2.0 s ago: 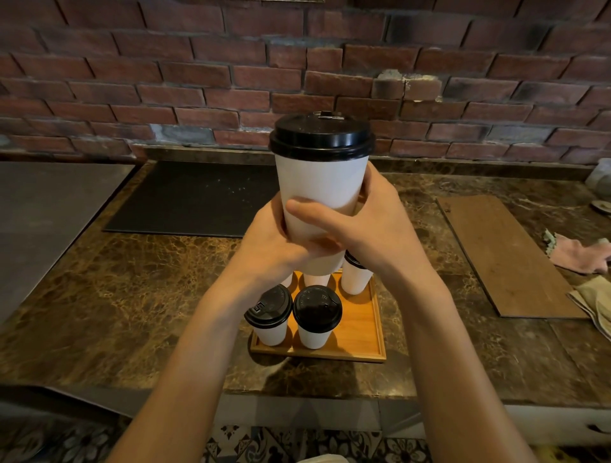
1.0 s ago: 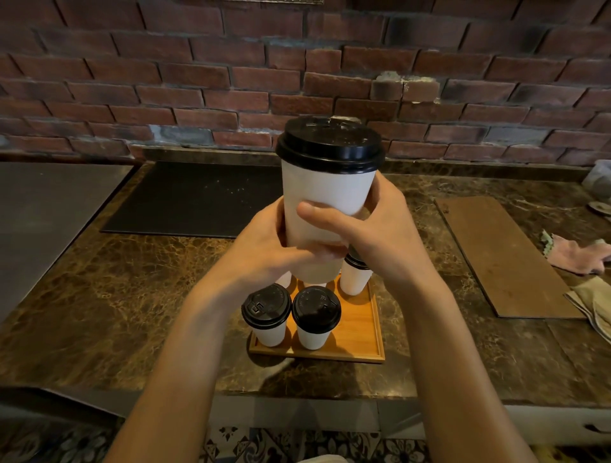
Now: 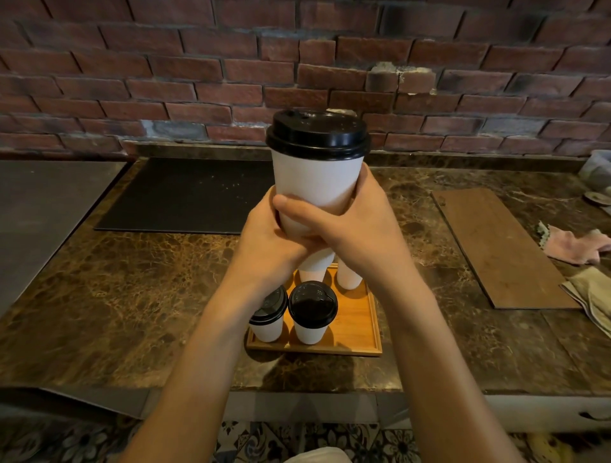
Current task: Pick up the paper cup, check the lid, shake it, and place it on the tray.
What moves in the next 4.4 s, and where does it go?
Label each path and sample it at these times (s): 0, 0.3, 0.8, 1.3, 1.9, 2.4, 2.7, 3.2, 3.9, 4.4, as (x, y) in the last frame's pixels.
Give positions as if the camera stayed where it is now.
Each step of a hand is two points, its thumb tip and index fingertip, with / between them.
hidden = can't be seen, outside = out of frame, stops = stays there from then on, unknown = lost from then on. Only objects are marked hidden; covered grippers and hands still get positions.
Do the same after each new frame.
white paper cup with black lid: (316, 181) (320, 187) (323, 187) (324, 188) (326, 185) (326, 178) (322, 194) (317, 178) (323, 175) (317, 195)
left hand: (335, 233)/(315, 186) (334, 238)/(313, 188) (335, 244)/(326, 196) (341, 241)/(324, 189) (337, 235)/(311, 191) (340, 235)/(324, 184) (340, 248)/(337, 198) (334, 226)/(319, 183) (338, 229)/(318, 175) (334, 251)/(335, 204)
right hand: (277, 202)/(323, 154) (279, 199)/(331, 159) (300, 204)/(317, 163) (303, 202)/(316, 160) (286, 196)/(338, 158) (292, 194)/(325, 150) (301, 210)/(309, 170) (283, 197)/(324, 151) (290, 190)/(330, 145) (290, 213)/(314, 167)

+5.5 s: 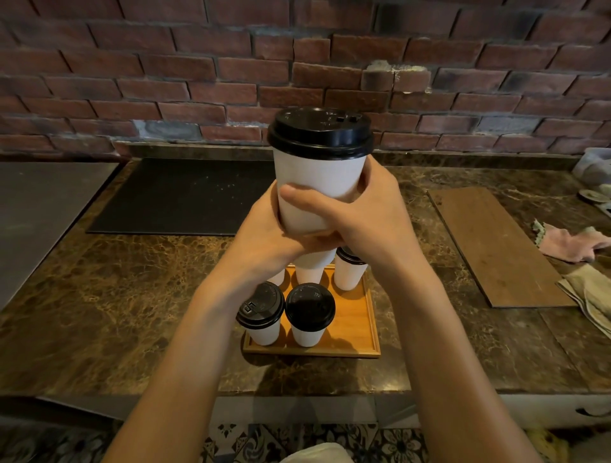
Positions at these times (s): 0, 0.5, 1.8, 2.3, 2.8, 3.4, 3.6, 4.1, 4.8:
white paper cup with black lid: (318, 179) (316, 194) (324, 185) (319, 198) (317, 188) (324, 189) (322, 197) (317, 190) (319, 183)
left hand: (339, 237)/(319, 177) (334, 256)/(335, 198) (339, 251)/(331, 190) (338, 261)/(339, 205) (336, 238)/(325, 189) (334, 247)/(334, 195) (327, 251)/(334, 202) (335, 238)/(325, 197) (336, 232)/(323, 187)
right hand: (285, 192)/(320, 149) (297, 212)/(306, 167) (296, 203)/(317, 156) (294, 217)/(308, 168) (281, 205)/(325, 156) (308, 191)/(315, 158) (312, 197)/(308, 166) (295, 193)/(308, 162) (298, 191)/(316, 158)

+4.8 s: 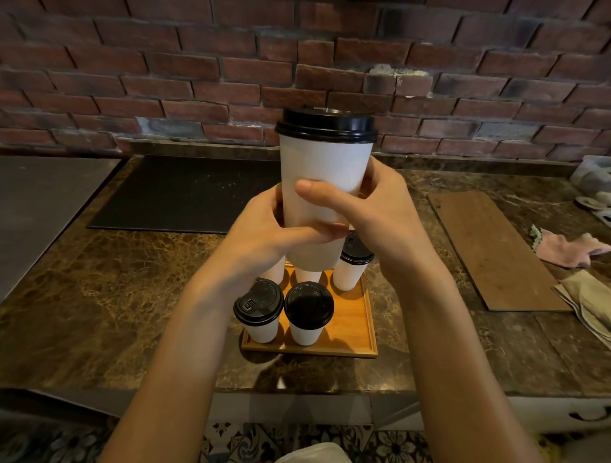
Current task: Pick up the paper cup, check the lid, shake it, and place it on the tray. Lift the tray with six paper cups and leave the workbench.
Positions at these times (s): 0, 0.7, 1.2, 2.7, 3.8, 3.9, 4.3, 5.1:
white paper cup with black lid: (323, 181) (325, 182) (325, 182) (322, 193) (374, 255) (372, 266) (365, 298) (360, 311)
left hand: (338, 229)/(326, 185) (338, 230)/(327, 183) (345, 230)/(320, 178) (344, 243)/(322, 185) (228, 309)/(221, 292) (229, 316)/(221, 300) (233, 331)/(219, 310) (238, 339)/(234, 331)
right hand: (303, 188)/(319, 157) (307, 187)/(315, 157) (305, 189)/(324, 154) (306, 205)/(326, 162) (352, 276)/(388, 235) (351, 285)/(386, 246) (346, 316)/(377, 280) (377, 341)/(388, 319)

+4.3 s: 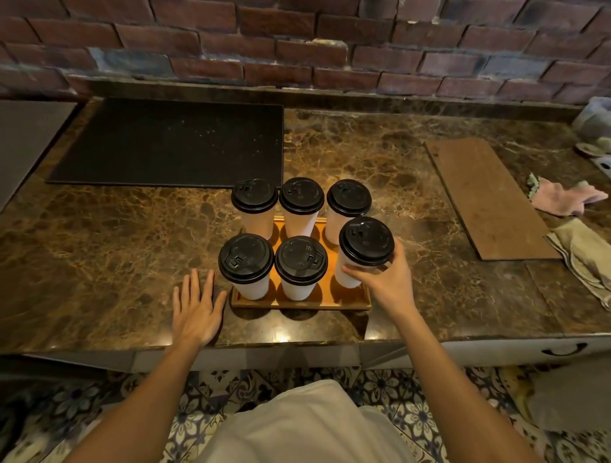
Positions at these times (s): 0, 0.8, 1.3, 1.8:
white paper cup with black lid: (361, 252) (355, 265) (354, 264) (358, 289)
wooden tray: (303, 266) (303, 266) (309, 258) (316, 295)
white paper cup with black lid: (248, 266) (248, 266) (246, 266) (243, 297)
white paper cup with black lid: (300, 268) (300, 268) (299, 267) (301, 297)
white paper cup with black lid: (256, 207) (256, 207) (291, 206) (301, 251)
white paper cup with black lid: (301, 206) (301, 206) (302, 207) (304, 231)
white paper cup with black lid: (346, 207) (346, 207) (355, 207) (370, 242)
left hand: (221, 289)/(205, 269) (228, 296)/(223, 289) (234, 296)/(229, 293) (232, 328)/(229, 327)
right hand: (341, 270)/(373, 232) (372, 294)/(383, 272) (364, 294)/(367, 282) (372, 318)/(373, 310)

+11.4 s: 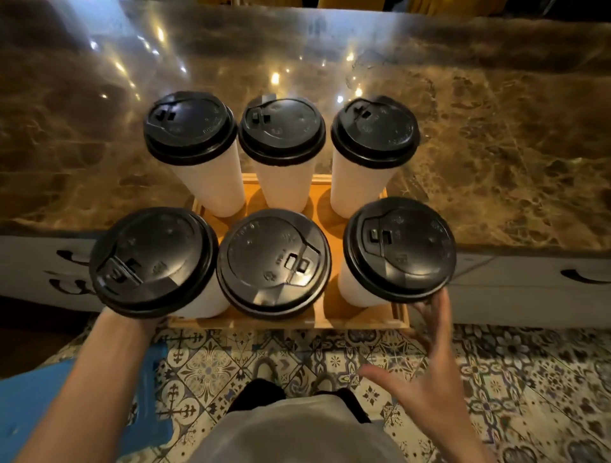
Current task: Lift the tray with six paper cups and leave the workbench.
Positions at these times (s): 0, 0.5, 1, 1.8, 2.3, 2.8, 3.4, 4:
white paper cup with black lid: (391, 256) (390, 250) (388, 244) (364, 186) (356, 150) (351, 120) (349, 108) (347, 106)
wooden tray: (291, 253) (289, 249) (287, 245) (276, 200) (274, 170) (275, 141) (274, 128) (273, 122)
white paper cup with black lid: (164, 267) (167, 263) (169, 259) (176, 189) (185, 149) (194, 117) (197, 106) (194, 103)
white paper cup with black lid: (275, 265) (276, 261) (278, 256) (267, 192) (268, 154) (270, 122) (272, 111) (269, 111)
white paper cup with black lid: (200, 153) (198, 149) (196, 146) (197, 92) (202, 60) (207, 34) (207, 22) (207, 17)
white paper cup with black lid: (284, 151) (281, 147) (279, 143) (271, 92) (272, 61) (271, 33) (271, 23) (271, 20)
white paper cup with black lid: (370, 153) (366, 149) (362, 144) (349, 94) (343, 64) (338, 38) (335, 25) (337, 22)

